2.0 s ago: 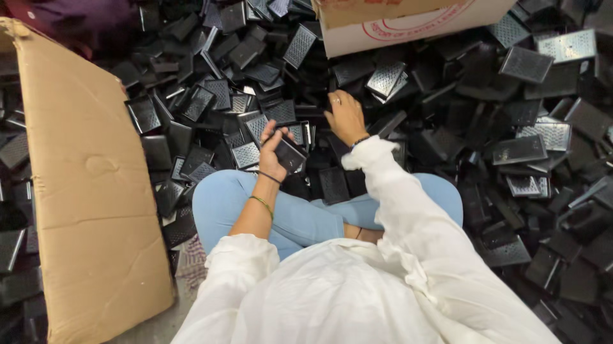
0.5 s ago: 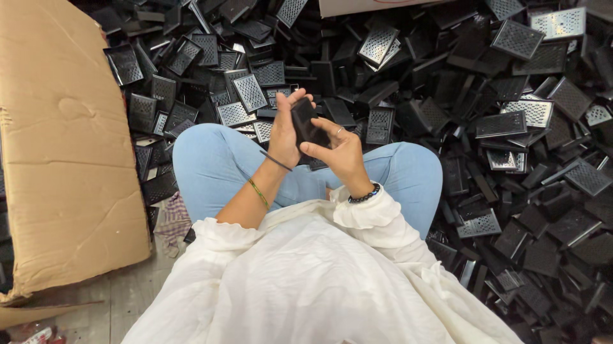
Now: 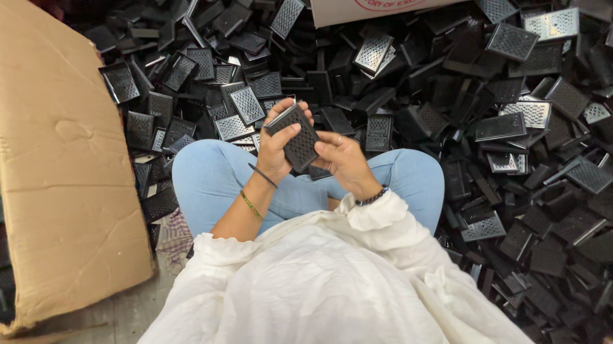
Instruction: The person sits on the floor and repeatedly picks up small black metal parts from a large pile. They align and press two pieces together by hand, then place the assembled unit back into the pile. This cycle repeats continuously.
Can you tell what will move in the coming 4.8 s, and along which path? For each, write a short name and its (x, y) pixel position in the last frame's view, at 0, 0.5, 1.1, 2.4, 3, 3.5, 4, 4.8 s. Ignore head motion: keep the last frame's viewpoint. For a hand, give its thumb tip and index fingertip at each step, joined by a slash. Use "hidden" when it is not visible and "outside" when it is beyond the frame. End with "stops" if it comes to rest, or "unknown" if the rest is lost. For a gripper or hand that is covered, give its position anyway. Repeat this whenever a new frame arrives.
black perforated case half: hidden hidden (300, 131) (294, 122) (288, 122) (304, 99) hidden hidden
black case half: hidden hidden hidden (299, 123) (288, 122) (304, 99) hidden hidden
left hand: (296, 123)/(291, 100) (257, 97)/(259, 95) (290, 111)/(301, 103) (264, 99)/(294, 98) (278, 102)/(285, 92) (310, 119)/(306, 113) (251, 96)/(266, 99) (312, 123)/(309, 120)

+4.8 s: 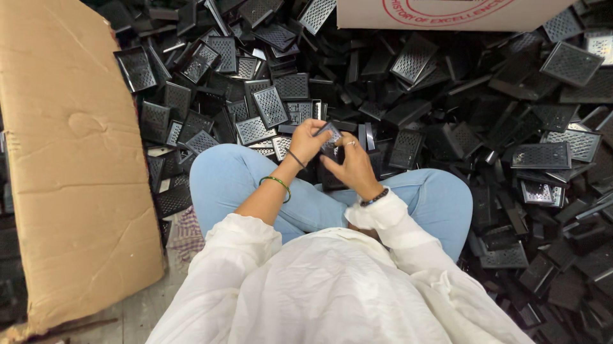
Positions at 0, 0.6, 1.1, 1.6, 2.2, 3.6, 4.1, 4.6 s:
black perforated case half: (329, 141) (377, 134) (330, 122) (323, 131) (334, 129) (313, 129) (326, 116) hidden
black case half: hidden hidden (302, 122) (308, 130) (311, 130) (313, 129) (326, 116) hidden
left hand: (332, 127)/(329, 123) (304, 110)/(307, 100) (311, 116)/(303, 113) (303, 103)/(311, 99) (284, 97)/(313, 99) (314, 112)/(313, 95) (332, 123)/(327, 110) (264, 96)/(278, 97)
right hand: (323, 158)/(339, 140) (367, 146)/(383, 128) (324, 140)/(338, 119) (318, 144)/(328, 125) (326, 144)/(337, 127) (327, 135)/(328, 121) (340, 130)/(343, 115) unknown

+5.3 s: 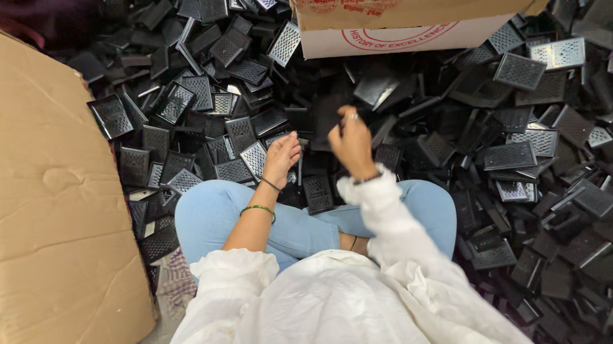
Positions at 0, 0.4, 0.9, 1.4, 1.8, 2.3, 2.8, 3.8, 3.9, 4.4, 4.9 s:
black perforated case half: hidden (286, 154) (289, 153) (288, 154) (287, 151) (292, 150) (294, 153) (310, 125) (310, 125) (304, 162) hidden
black case half: hidden hidden hidden (338, 101) (302, 148) (297, 149) (294, 153) (310, 125) (310, 125) (304, 162) hidden
left hand: (291, 132)/(297, 135) (273, 128)/(273, 122) (271, 125)/(281, 130) (264, 123)/(284, 126) (263, 127)/(287, 126) (267, 130)/(287, 125) (291, 136)/(285, 129) (312, 147)/(308, 133) (312, 148)/(309, 135) (302, 142)/(291, 150) (254, 121)/(275, 125)
right hand: (330, 127)/(336, 112) (342, 91)/(362, 76) (344, 126)/(356, 96) (331, 102)/(354, 85) (295, 151)/(306, 133) (289, 162)/(295, 140) (291, 162)/(296, 142) (328, 143)/(319, 134) (329, 143)/(321, 133) (311, 168)/(312, 150) (422, 15)/outside

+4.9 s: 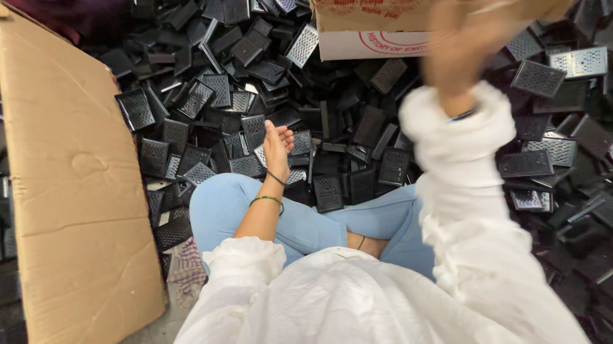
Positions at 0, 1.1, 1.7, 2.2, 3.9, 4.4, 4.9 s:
black case half: hidden (287, 152) (300, 161) (295, 142) hidden hidden hidden
black perforated case half: hidden (311, 111) (320, 142) (313, 149) hidden hidden hidden
left hand: (267, 120)/(287, 125) (287, 127)/(284, 120) (306, 131)/(313, 135) (269, 121)/(301, 116) (291, 127)/(295, 130) (302, 132)/(286, 122) (283, 131)/(276, 124)
right hand: (435, 21)/outside (310, 116)/(306, 108) (323, 149)/(328, 136) (311, 159)/(321, 142) unknown

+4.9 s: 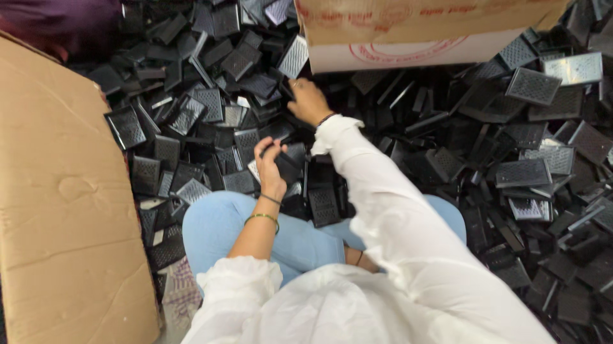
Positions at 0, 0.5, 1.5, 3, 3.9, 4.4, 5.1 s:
black perforated case half: (285, 165) (293, 165) (297, 158) hidden hidden hidden hidden
black case half: (287, 91) (313, 130) (302, 162) hidden hidden hidden hidden
left hand: (277, 145)/(270, 138) (291, 146)/(292, 145) (273, 141)/(300, 135) (276, 141)/(282, 145) (289, 151)/(282, 135) (283, 141)/(303, 148) (274, 139)/(301, 133)
right hand: (287, 101)/(286, 78) (320, 140)/(317, 131) (294, 178)/(303, 156) unknown

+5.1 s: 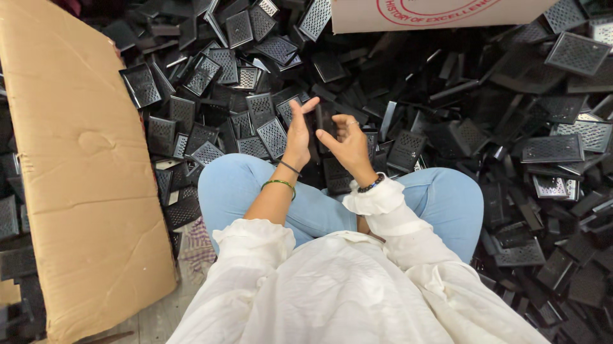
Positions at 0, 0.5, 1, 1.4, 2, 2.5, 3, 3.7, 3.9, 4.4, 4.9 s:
black perforated case half: (311, 129) (318, 126) (315, 122) (339, 104) hidden hidden hidden hidden hidden hidden hidden
black case half: (325, 124) (323, 126) (315, 122) (339, 104) hidden hidden hidden hidden hidden hidden hidden
black perforated case half: hidden hidden hidden hidden (361, 149) (323, 124) (304, 128) (324, 142) (320, 130) (322, 126) (317, 129)
black case half: hidden hidden hidden hidden hidden hidden hidden (335, 134) (333, 136) (326, 130) (316, 129)
left hand: (291, 103)/(318, 100) (302, 107)/(321, 100) (300, 103)/(316, 96) (340, 130)/(337, 115) (297, 101)/(301, 105) (329, 126)/(321, 107) (297, 110)/(290, 99) (316, 111)/(337, 118) (324, 116)/(330, 111) (296, 102)/(325, 101) (313, 111)/(312, 99)
right hand: (319, 134)/(331, 119) (316, 140)/(325, 121) (334, 134)/(329, 125) (352, 123)/(355, 111) (396, 71)/(425, 66) (321, 149)/(322, 133) (450, 52)/(474, 48) (347, 143)/(341, 121) (326, 150)/(334, 125) (319, 144)/(329, 125) (331, 138)/(329, 124)

